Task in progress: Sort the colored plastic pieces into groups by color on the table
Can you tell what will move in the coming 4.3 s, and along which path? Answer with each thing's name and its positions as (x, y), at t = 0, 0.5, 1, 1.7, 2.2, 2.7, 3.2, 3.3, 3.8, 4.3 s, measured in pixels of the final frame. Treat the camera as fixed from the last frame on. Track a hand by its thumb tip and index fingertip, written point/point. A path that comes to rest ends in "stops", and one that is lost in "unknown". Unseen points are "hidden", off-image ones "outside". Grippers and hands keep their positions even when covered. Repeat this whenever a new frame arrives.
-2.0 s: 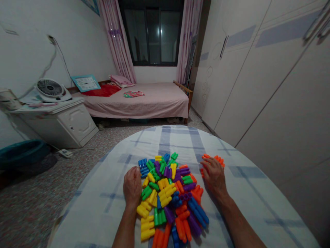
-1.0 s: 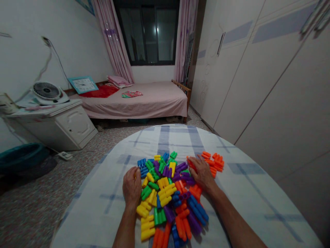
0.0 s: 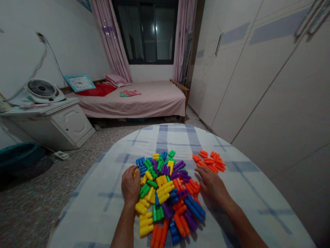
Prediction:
long blue plastic piece: (195, 208) (195, 208) (195, 208) (204, 200) stops
orange plastic piece: (193, 188) (195, 187) (204, 175) (204, 175) hidden hidden hidden hidden hidden hidden
short orange plastic piece: hidden hidden hidden (198, 212) (198, 212) (195, 208) (199, 206) (199, 193) hidden hidden
right hand: (199, 178)/(194, 171) (196, 186)/(191, 185) (195, 194)/(191, 192) (202, 187)/(198, 185) (205, 174)/(203, 175) (200, 207)/(195, 203) (201, 201)/(196, 198) (199, 187)/(197, 186) (190, 178)/(184, 166) (186, 181)/(181, 176)

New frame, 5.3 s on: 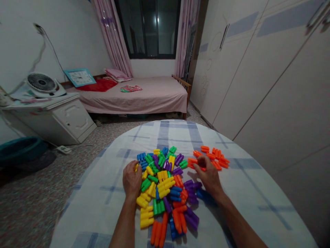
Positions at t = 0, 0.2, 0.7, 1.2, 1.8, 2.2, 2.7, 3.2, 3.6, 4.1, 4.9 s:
orange plastic piece: (193, 163) (199, 168) hidden hidden hidden hidden hidden hidden hidden hidden hidden
orange plastic piece: hidden hidden hidden hidden (178, 181) (178, 181) (178, 181) (178, 184) (186, 194) (183, 197) (186, 190)
right hand: (195, 164)/(197, 162) (205, 160)/(205, 154) (189, 171)/(184, 162) (191, 167)/(190, 158) (193, 194)/(189, 179) (196, 174)/(192, 162) (185, 171)/(182, 162) (179, 186)/(171, 180) (188, 199)/(182, 194) (181, 207)/(171, 186) (186, 192)/(179, 183)

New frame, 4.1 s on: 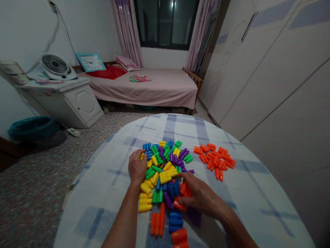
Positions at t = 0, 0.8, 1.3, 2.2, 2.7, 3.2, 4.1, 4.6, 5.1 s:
orange plastic piece: (186, 189) (189, 183) (210, 167) hidden hidden hidden hidden hidden hidden
short orange plastic piece: (180, 204) (177, 203) (177, 203) (192, 172) (195, 161) stops
left hand: (145, 154)/(145, 151) (145, 154)/(145, 151) (145, 154)/(145, 151) (145, 154)/(146, 150) (130, 151)/(130, 148) (124, 151)/(128, 147) (130, 149)/(132, 146) (131, 148)/(133, 147) (131, 148)/(132, 159)
right hand: (183, 198)/(175, 177) (189, 185)/(183, 176) (205, 169)/(203, 161) (194, 176)/(195, 170) (190, 166)/(188, 160) (194, 164)/(191, 160) stops

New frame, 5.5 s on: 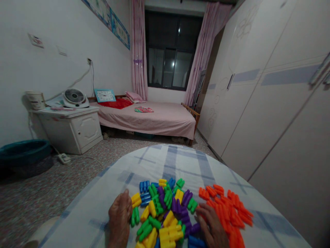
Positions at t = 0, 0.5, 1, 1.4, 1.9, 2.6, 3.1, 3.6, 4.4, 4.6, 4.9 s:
long yellow plastic piece: (171, 235) (171, 235) (171, 235) (171, 235) (175, 237) (223, 221) stops
short yellow plastic piece: (170, 220) (170, 220) (170, 220) (170, 220) (170, 220) (170, 220) (170, 220) (170, 220) (175, 234) (177, 238) (181, 235)
left hand: (129, 190)/(127, 205) (124, 193)/(126, 192) (122, 191)/(125, 191) (125, 191)/(127, 191) (127, 192)/(126, 188) (146, 194)/(145, 189) stops
right hand: (200, 218)/(196, 212) (199, 218)/(195, 212) (199, 217)/(195, 213) (189, 235)/(185, 219) (185, 243)/(179, 235) (195, 233)/(189, 220) outside/(168, 237) (191, 236)/(182, 221) outside/(168, 230) (176, 246)/(170, 236) (181, 246)/(175, 234)

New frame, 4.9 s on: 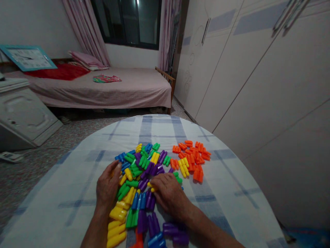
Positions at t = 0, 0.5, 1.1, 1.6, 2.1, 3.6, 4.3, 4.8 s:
short yellow plastic piece: (151, 186) (178, 164) (161, 212) stops
right hand: (155, 191)/(150, 185) (183, 159)/(178, 156) (172, 170)/(167, 165) (181, 166)/(179, 160) (178, 166)/(174, 165) (170, 172)/(167, 171) stops

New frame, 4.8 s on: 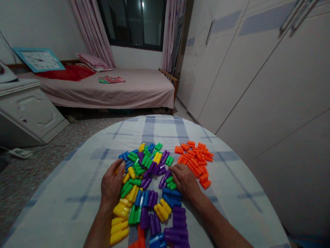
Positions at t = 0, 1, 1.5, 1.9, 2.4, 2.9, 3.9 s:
left hand: (124, 164)/(124, 160) (124, 164)/(124, 160) (124, 164)/(124, 160) (124, 164)/(124, 160) (124, 164)/(124, 160) (123, 164)/(123, 159) (139, 229)/(137, 204)
right hand: (172, 172)/(168, 171) (172, 171)/(168, 170) (172, 172)/(169, 170) (172, 172)/(168, 170) (173, 173)/(168, 170) (197, 222)/(188, 214) outside/(194, 247)

